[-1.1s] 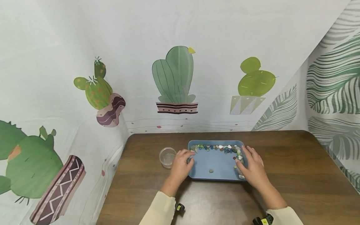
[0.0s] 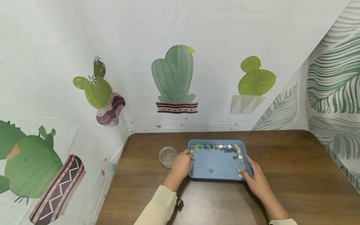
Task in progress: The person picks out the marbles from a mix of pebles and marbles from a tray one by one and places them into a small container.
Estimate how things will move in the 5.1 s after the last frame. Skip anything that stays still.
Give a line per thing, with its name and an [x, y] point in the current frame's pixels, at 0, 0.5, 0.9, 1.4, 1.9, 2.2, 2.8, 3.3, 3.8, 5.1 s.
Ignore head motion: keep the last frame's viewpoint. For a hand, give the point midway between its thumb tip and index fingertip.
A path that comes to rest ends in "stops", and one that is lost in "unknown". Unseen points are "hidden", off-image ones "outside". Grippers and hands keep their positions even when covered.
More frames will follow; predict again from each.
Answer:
clear glass marble: hidden hidden hidden hidden hidden hidden [192, 155] [186, 151] [176, 151] [170, 153]
left hand: [193, 158] [193, 160] [192, 160] [192, 161] [193, 160] [193, 159] [195, 154] [189, 151] [178, 151] [171, 153]

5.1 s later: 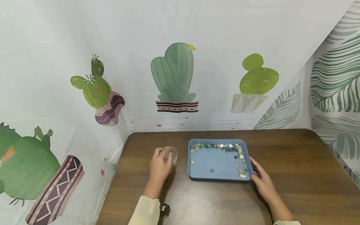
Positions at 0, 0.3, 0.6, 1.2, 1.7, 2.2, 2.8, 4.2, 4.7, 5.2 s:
left hand: [171, 152] [171, 153] [172, 152] [181, 152] [188, 152] [191, 152] [194, 152] [194, 155] [194, 151] [194, 151]

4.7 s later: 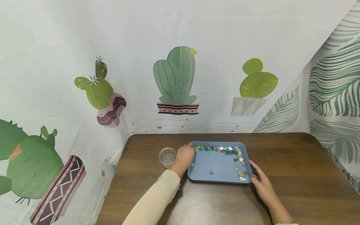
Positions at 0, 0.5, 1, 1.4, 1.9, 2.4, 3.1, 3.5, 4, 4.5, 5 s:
pale glass marble: hidden hidden hidden [195, 148] [193, 146] [184, 146] [170, 151] [168, 153] hidden hidden hidden
left hand: [194, 153] [194, 153] [194, 152] [195, 151] [195, 149] [186, 146] [171, 151] [170, 153] [168, 151] [170, 151] [181, 153]

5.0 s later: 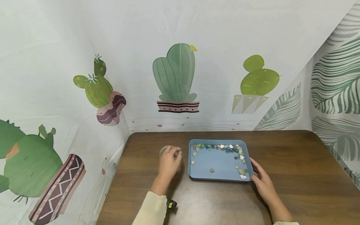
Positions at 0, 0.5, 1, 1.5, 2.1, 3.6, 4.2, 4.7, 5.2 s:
green glass marble: [201, 146] [201, 146] [201, 146] [201, 146] hidden [202, 146] [201, 147] [197, 146] [187, 149]
left hand: [182, 152] [193, 153] [199, 151] [202, 149] [203, 148] [204, 149] [203, 147] [198, 147] [189, 150]

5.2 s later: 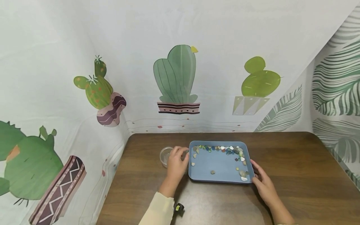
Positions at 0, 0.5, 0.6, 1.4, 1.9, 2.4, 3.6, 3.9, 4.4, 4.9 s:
green glass marble: [188, 151] [173, 153] [171, 153] hidden hidden hidden hidden hidden hidden hidden
left hand: [190, 152] [174, 154] [172, 154] [166, 150] [167, 151] [175, 152] [197, 152] [199, 150] [201, 149] [203, 148]

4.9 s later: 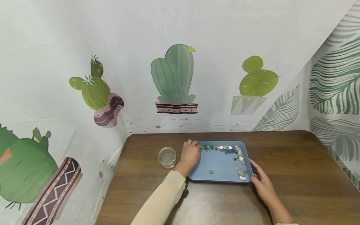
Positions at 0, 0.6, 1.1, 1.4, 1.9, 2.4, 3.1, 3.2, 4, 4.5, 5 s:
green glass marble: [201, 148] [202, 147] [201, 147] [201, 147] [201, 147] [200, 147] [192, 149] [189, 149] [171, 153] hidden hidden
left hand: [201, 148] [202, 149] [202, 148] [202, 148] [201, 148] [202, 146] [193, 149] [191, 150] [172, 154] [166, 156] [164, 154]

